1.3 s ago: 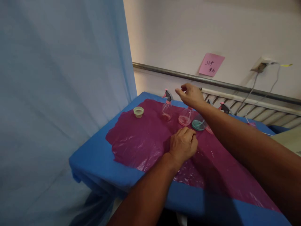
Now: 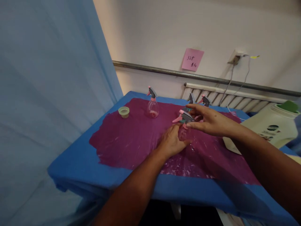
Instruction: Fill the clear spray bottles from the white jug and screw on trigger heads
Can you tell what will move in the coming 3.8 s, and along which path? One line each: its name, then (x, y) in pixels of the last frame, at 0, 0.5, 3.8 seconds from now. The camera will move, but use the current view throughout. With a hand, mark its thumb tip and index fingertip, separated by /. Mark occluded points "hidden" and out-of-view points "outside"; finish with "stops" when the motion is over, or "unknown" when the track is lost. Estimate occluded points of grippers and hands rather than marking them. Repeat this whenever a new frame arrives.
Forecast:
clear pink spray bottle: (184, 132) (185, 136) (179, 138)
pink and grey trigger head: (185, 117) (186, 119) (124, 140)
right hand: (186, 125)/(184, 108) (186, 128)/(186, 110) (185, 139)/(181, 129)

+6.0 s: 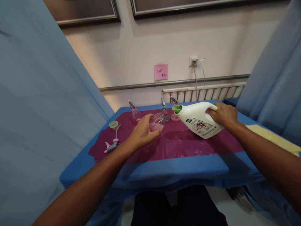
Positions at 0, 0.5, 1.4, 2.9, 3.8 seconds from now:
clear pink spray bottle: (157, 124) (156, 120) (155, 118) (156, 113) (161, 110)
left hand: (158, 131)/(154, 116) (155, 127)/(156, 113) (149, 124)/(155, 110) (149, 116)/(159, 106) (155, 110)/(168, 105)
right hand: (208, 109)/(212, 109) (208, 109)/(211, 108) (201, 108)/(206, 107) stops

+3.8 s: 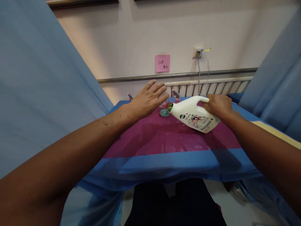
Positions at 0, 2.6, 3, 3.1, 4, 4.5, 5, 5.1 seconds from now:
clear pink spray bottle: (161, 103) (155, 119) stops
pink and grey trigger head: hidden (103, 141) (117, 89) (135, 80) (147, 101) (150, 103) stops
white jug with green spout: (195, 114) (187, 112) stops
left hand: (154, 103)/(169, 98) (160, 126)/(151, 114) (158, 124)/(151, 114) (159, 124)/(151, 114) (158, 125)/(153, 113) (158, 126)/(153, 110) stops
right hand: (202, 102)/(208, 101) (115, 142)/(116, 143) (129, 100)/(124, 95) (139, 92)/(139, 87) (150, 108)/(153, 107) (149, 111)/(156, 104) (152, 107)/(156, 98) (152, 108)/(155, 99)

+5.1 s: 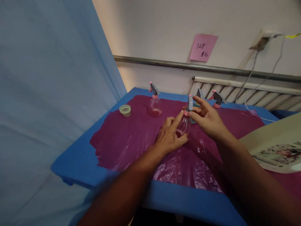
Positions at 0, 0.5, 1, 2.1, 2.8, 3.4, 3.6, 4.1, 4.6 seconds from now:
clear pink spray bottle: (183, 127) (187, 130) (184, 128) (174, 110) stops
pink and grey trigger head: (190, 104) (191, 103) (192, 104) (178, 91) (175, 92) stops
clear teal spray bottle: (193, 120) (193, 120) (193, 120) (193, 120) (190, 115) (189, 130) (188, 134) stops
green and grey trigger head: (199, 94) (199, 94) (199, 94) (199, 94) (199, 97) (201, 108) (197, 116) (195, 116) (195, 115)
left hand: (184, 135)/(182, 111) (191, 139)/(182, 109) (184, 135)/(183, 111) (175, 123)/(165, 107) (177, 125)/(174, 111) (196, 140)/(188, 117) (194, 142)/(190, 127) (195, 143)/(190, 123) (195, 142)/(190, 123)
right hand: (188, 112)/(191, 97) (194, 112)/(189, 100) (182, 112)/(188, 102) (172, 98)/(179, 90) (195, 100)/(203, 91) (191, 116)/(197, 108) (189, 124)/(195, 115) (192, 127)/(201, 110) (192, 126)/(203, 110)

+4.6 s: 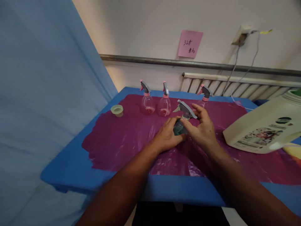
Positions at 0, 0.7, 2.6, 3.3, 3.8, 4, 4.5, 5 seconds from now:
clear teal spray bottle: (180, 127) (181, 128) (187, 129) (179, 126) (179, 125) (179, 126) (176, 122) (176, 111)
green and grey trigger head: (185, 110) (188, 110) (117, 152) (123, 151) stops
white jug with green spout: (264, 126) (264, 126) (264, 126) (264, 126) (272, 124) (271, 125) (249, 124) (231, 124)
left hand: (187, 136)/(182, 118) (188, 137)/(184, 121) (186, 140)/(184, 123) (185, 137)/(179, 119) (189, 137)/(182, 119) (188, 138)/(182, 119) (184, 134)/(177, 112) (180, 124)/(175, 100)
right hand: (183, 121)/(192, 104) (183, 121)/(194, 103) (119, 145)/(117, 146) outside (277, 126)/(270, 128) (277, 119)/(270, 121) (257, 111)/(251, 110) (237, 109)/(235, 107)

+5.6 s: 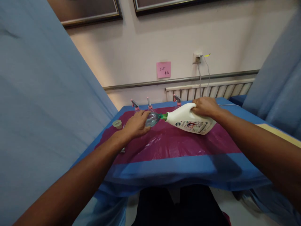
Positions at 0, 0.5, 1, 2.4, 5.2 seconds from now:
clear teal spray bottle: (152, 119) (153, 120) (154, 120) (156, 119) (162, 128)
white jug with green spout: (191, 119) (189, 120) (189, 120) (190, 119) (208, 107)
left hand: (149, 127)/(151, 114) (146, 128)/(153, 115) (145, 124)/(155, 113) (148, 117)/(158, 113) (166, 134)/(159, 122)
right hand: (192, 109)/(194, 108) (189, 110)/(192, 109) (188, 110)/(191, 109) (188, 110)/(191, 109) (197, 121)/(194, 113)

